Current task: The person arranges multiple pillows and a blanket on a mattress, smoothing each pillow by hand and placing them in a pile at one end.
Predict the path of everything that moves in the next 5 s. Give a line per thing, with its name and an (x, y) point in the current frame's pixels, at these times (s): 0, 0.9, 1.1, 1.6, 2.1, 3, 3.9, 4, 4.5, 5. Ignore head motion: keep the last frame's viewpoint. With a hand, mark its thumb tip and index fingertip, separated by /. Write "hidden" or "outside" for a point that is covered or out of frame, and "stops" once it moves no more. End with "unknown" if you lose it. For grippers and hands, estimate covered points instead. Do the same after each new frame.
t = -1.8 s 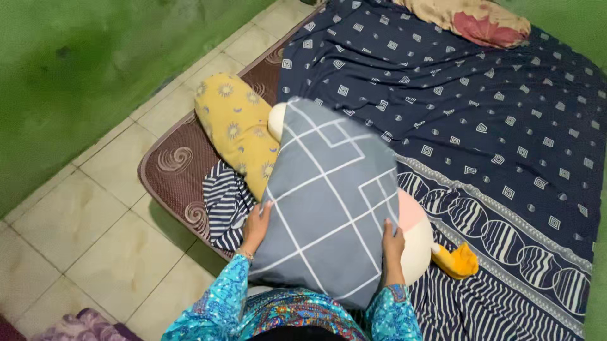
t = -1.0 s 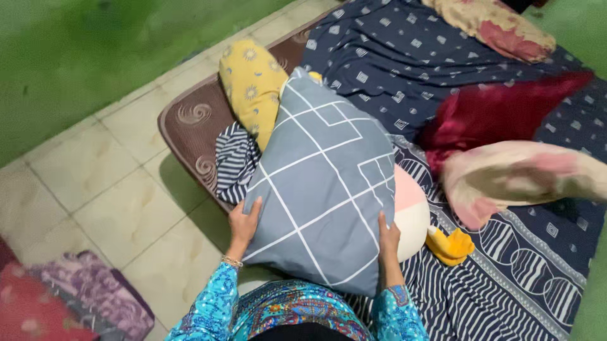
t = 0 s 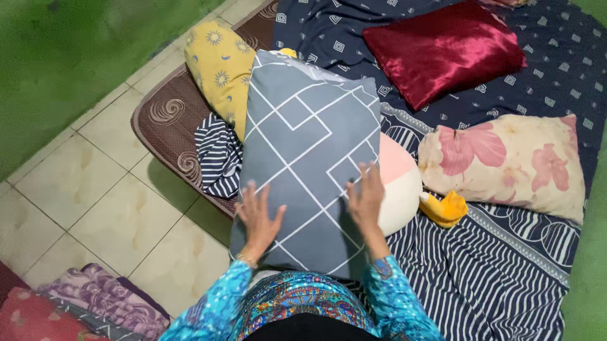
gray pillow with white lines: (308, 163) (311, 171) (310, 169) (330, 128) (341, 129) (347, 112) (336, 144) (337, 143) (343, 57) (293, 119)
left hand: (283, 208)/(264, 185) (259, 172)/(245, 166) (263, 154)/(246, 150) (272, 130)/(266, 121) (339, 132)/(337, 112) (350, 118)/(349, 93) (287, 129)/(274, 125) (286, 123)/(279, 127) (297, 153)/(296, 148) (309, 157)/(309, 153)
right hand: (348, 184)/(364, 166) (366, 164)/(384, 157) (365, 155)/(385, 151) (399, 143)/(404, 142) (350, 131)/(361, 115) (380, 115)/(406, 105) (387, 159)/(401, 161) (391, 154)/(397, 157) (445, 58)/(467, 48) (296, 113)/(301, 94)

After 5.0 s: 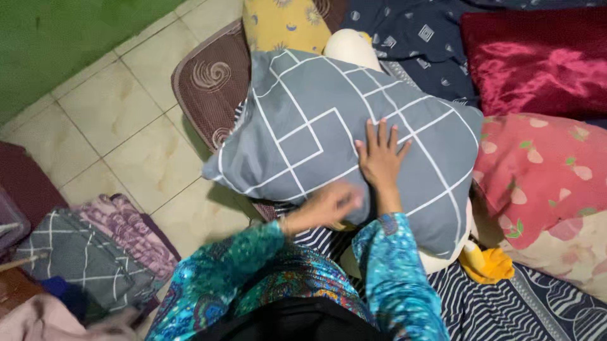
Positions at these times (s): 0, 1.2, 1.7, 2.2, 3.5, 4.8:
gray pillow with white lines: (351, 147) (398, 112) (365, 149) (376, 155) (128, 230) (78, 254)
left hand: (358, 207)/(358, 196) (226, 69)/(242, 67) (283, 225)/(287, 218) (280, 248)/(275, 242) outside/(104, 330) (224, 227)/(228, 214)
right hand: (357, 142)/(369, 120) (583, 177)/(566, 188) (410, 210)/(403, 209) (401, 195)/(428, 187) outside (308, 257)/(321, 241)

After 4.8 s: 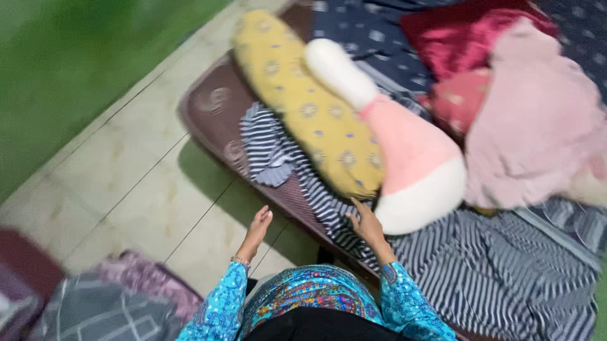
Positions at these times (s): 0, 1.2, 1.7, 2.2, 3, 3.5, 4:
light pink fleece blanket: (531, 123) (551, 113) (570, 85) (482, 114) (366, 129) (310, 77) (342, 71)
left hand: (268, 214)/(265, 207) (369, 208)/(365, 200) (384, 189)/(382, 187) (403, 145)/(409, 150) (358, 94)/(349, 76) (314, 95)/(293, 66) (418, 157)/(428, 124)
right hand: (349, 216)/(355, 200) (505, 181)/(487, 177) (538, 119)/(520, 105) (370, 215)/(363, 214) (433, 108)/(415, 100) (347, 59)/(349, 43) (449, 138)/(459, 131)

